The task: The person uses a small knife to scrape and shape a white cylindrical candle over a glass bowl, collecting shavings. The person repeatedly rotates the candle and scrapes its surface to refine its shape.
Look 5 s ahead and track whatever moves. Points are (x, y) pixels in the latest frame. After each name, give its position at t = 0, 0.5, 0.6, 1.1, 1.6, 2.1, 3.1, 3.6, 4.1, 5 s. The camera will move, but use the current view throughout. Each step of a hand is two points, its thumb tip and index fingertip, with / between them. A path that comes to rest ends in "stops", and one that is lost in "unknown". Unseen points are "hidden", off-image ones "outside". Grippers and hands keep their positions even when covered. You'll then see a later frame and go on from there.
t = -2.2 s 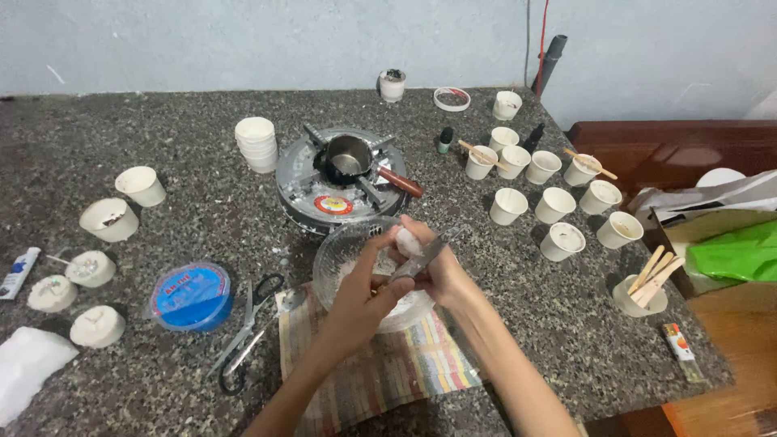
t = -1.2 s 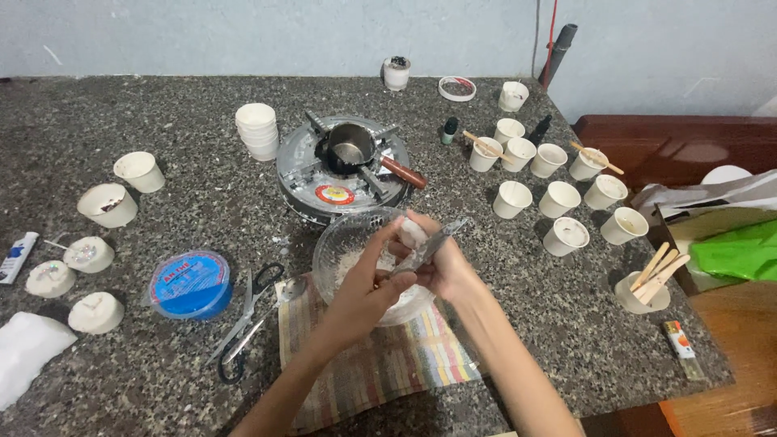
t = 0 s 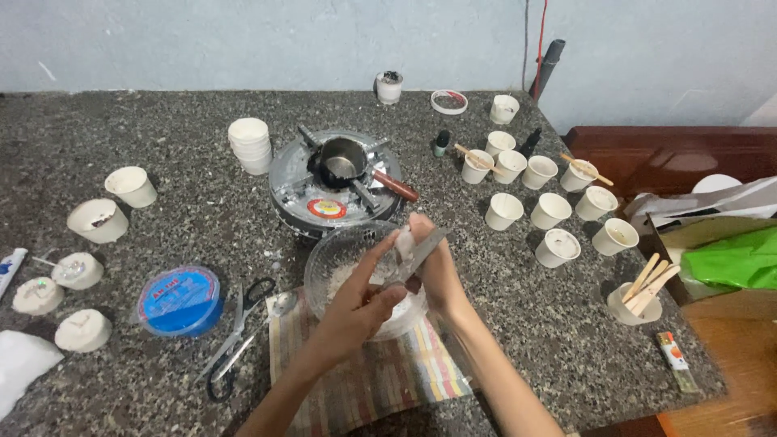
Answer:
small knife with orange handle: (404, 269) (393, 260) (398, 261) (400, 272) (391, 261) (409, 283) (409, 281) (402, 272) (405, 279) (398, 263)
white wax candle piece: (406, 244) (408, 259) (411, 257) (406, 246) (408, 262) (413, 248) (415, 245) (411, 244) (415, 243) (409, 259)
left hand: (403, 289)/(399, 236) (392, 274)/(398, 240) (395, 276)/(402, 241) (396, 284)/(403, 243) (391, 273)/(399, 249) (411, 293)/(405, 238) (412, 291)/(404, 236) (404, 284)/(402, 241) (405, 290)/(409, 239) (394, 272)/(404, 247)
right hand: (411, 217)/(408, 242) (406, 221)/(388, 244) (413, 219)/(396, 241) (412, 215)/(387, 244) (408, 229)/(386, 252) (419, 222)/(415, 257) (421, 218)/(418, 240) (415, 230)/(411, 251) (419, 210)/(402, 239) (414, 221)/(402, 241)

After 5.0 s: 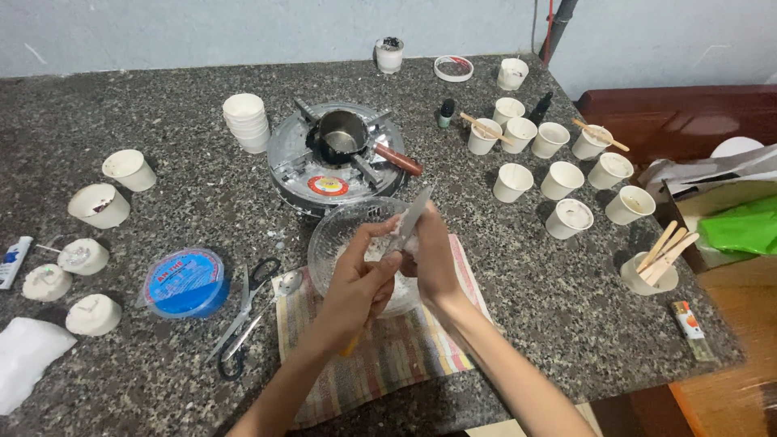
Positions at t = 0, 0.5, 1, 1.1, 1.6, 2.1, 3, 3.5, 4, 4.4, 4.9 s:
small knife with orange handle: (397, 243) (406, 259) (390, 246) (390, 242) (400, 252) (390, 241) (362, 246) (366, 251) (381, 228) (360, 244) (378, 219)
white wax candle piece: (409, 238) (411, 221) (408, 238) (408, 236) (409, 216) (409, 233) (407, 223) stops
left hand: (393, 253)/(403, 225) (406, 266)/(403, 216) (391, 256)/(396, 231) (392, 253)/(397, 229) (402, 260)/(406, 216) (390, 247)/(399, 223) (379, 248)/(387, 220) (360, 232)/(386, 226) (377, 237)/(386, 216) (356, 226)/(378, 211) (367, 222)/(381, 208)
right hand: (413, 198)/(401, 220) (423, 189)/(407, 219) (408, 202)/(396, 222) (407, 197)/(389, 223) (418, 190)/(405, 219) (408, 198)/(390, 220) (412, 193)/(381, 211) (419, 197)/(401, 203) (407, 201)/(390, 222) (412, 196)/(392, 219) (407, 201)/(389, 210)

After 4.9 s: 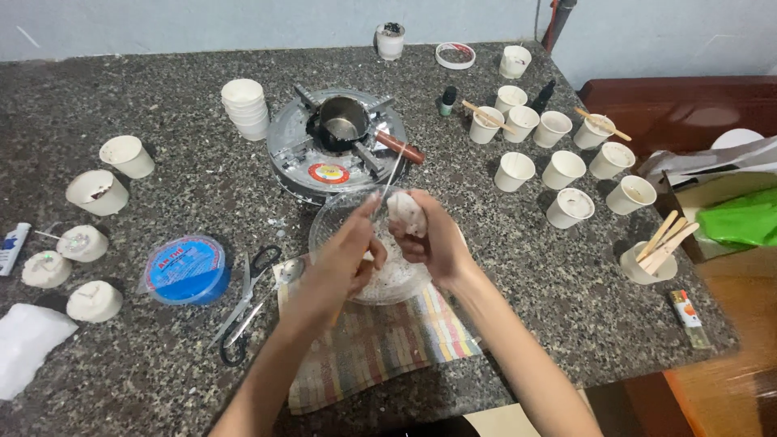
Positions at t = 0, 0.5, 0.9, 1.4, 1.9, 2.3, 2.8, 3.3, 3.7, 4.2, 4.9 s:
small knife with orange handle: (378, 210) (399, 239) (397, 239) (388, 237) (402, 240) (393, 235) (384, 224) (401, 243) (401, 240) (389, 229) (403, 241)
white wax candle piece: (407, 212) (399, 213) (395, 218) (407, 225) (403, 214) (399, 216) (397, 229) (401, 213) (399, 212) (404, 227) (405, 212)
left hand: (367, 213)/(381, 199) (397, 249)/(384, 199) (395, 248)/(389, 202) (392, 245)/(397, 211) (398, 248)/(391, 203) (395, 248)/(395, 208) (384, 237)/(387, 218) (398, 249)/(394, 206) (398, 247)/(397, 205) (387, 236)/(395, 209) (400, 249)/(400, 201)
right hand: (408, 191)/(389, 201) (399, 187)/(393, 226) (396, 193)/(387, 218) (399, 193)/(393, 221) (394, 198)/(389, 215) (396, 199)/(389, 216) (392, 205)/(380, 224) (404, 196)/(389, 207) (411, 197)/(390, 202) (414, 194)/(390, 212) (411, 195)/(395, 208)

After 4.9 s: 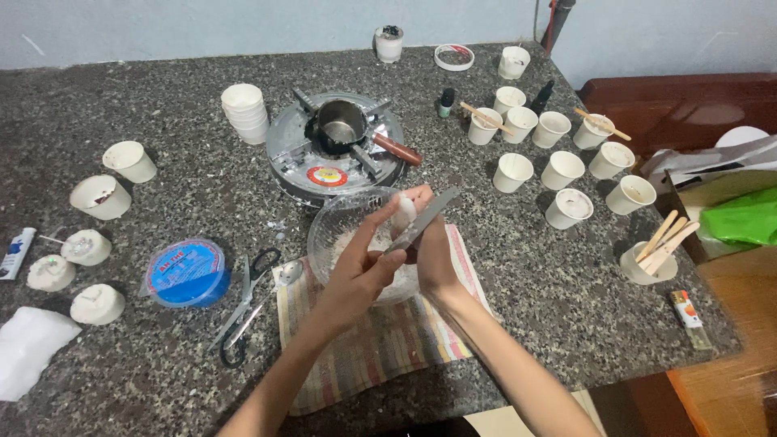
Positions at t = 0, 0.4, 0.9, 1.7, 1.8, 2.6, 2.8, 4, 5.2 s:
small knife with orange handle: (402, 240) (399, 237) (386, 224) (396, 230) (396, 228) (403, 238) stops
left hand: (399, 248)/(399, 201) (396, 245)/(399, 204) (385, 235)/(392, 211) (392, 241)/(396, 198) (392, 238)/(397, 199) (401, 249)/(395, 198) stops

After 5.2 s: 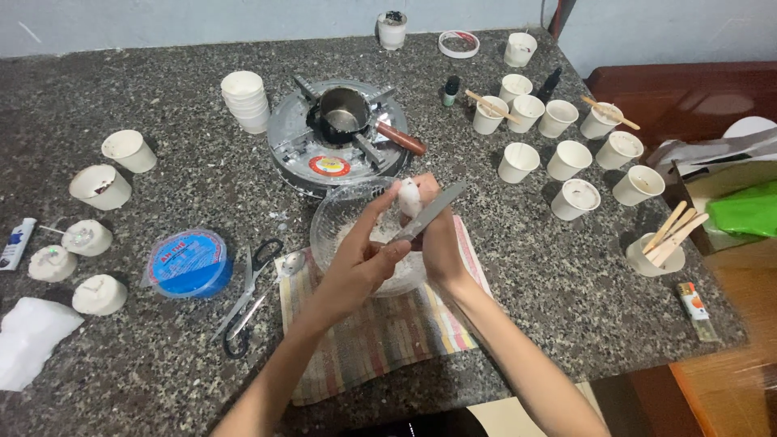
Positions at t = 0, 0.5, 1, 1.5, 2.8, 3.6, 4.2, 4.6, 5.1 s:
small knife with orange handle: (408, 231) (395, 219) (412, 233) (409, 230) (397, 217) (407, 235) (401, 228) (398, 222) (395, 219)
white wax candle piece: (409, 198) (411, 213) (412, 200) (412, 203) (414, 213) (410, 202) (409, 197) (408, 195) (403, 195)
left hand: (404, 242)/(399, 189) (394, 231)/(403, 200) (409, 245)/(402, 190) (407, 240)/(406, 199) (394, 231)/(401, 201) (403, 243)/(399, 199) (401, 240)/(402, 196) (395, 232)/(405, 194) (392, 229)/(387, 176)
right hand: (417, 184)/(403, 194) (410, 189)/(404, 209) (412, 188)/(392, 200) (415, 192)/(402, 202) (417, 198)/(392, 189) (413, 176)/(397, 216) (421, 198)/(402, 213) (425, 179)/(392, 204) (415, 188)/(394, 194)

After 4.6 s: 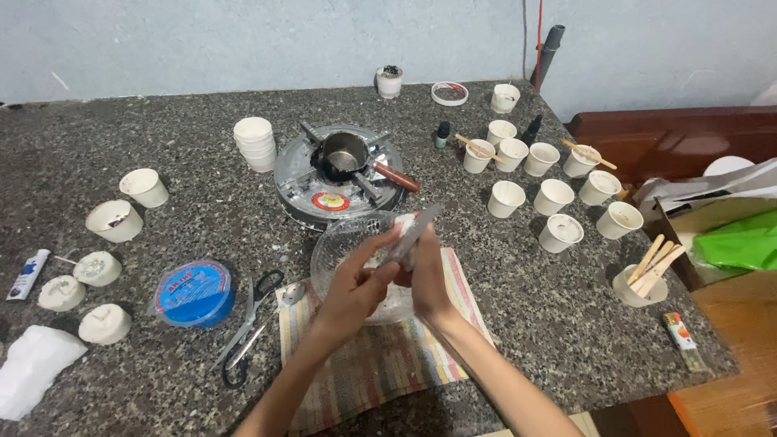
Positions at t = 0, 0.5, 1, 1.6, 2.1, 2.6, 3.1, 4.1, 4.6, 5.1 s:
small knife with orange handle: (396, 254) (393, 251) (380, 238) (396, 252) (372, 235) (391, 244) (382, 247) (390, 248) stops
white wax candle piece: (404, 228) (400, 229) (391, 246) (391, 237) (384, 248) (387, 227) (391, 249) (391, 231) (394, 248) (401, 245)
left hand: (393, 263)/(402, 228) (390, 259)/(385, 212) (377, 251)/(382, 232) (390, 263)/(391, 225) (369, 250)/(375, 239) (386, 258)/(383, 219) (380, 257)/(386, 235) (386, 258)/(387, 220) (383, 260)/(389, 237) (379, 259)/(393, 227)
right hand: (420, 214)/(390, 237) (410, 222)/(392, 228) (391, 226)/(380, 241) (396, 219)/(386, 247) (390, 228)/(374, 246) (405, 224)/(394, 238) (386, 236)/(395, 264) (399, 225)/(394, 244) (402, 227)/(380, 219) (406, 232)/(387, 227)

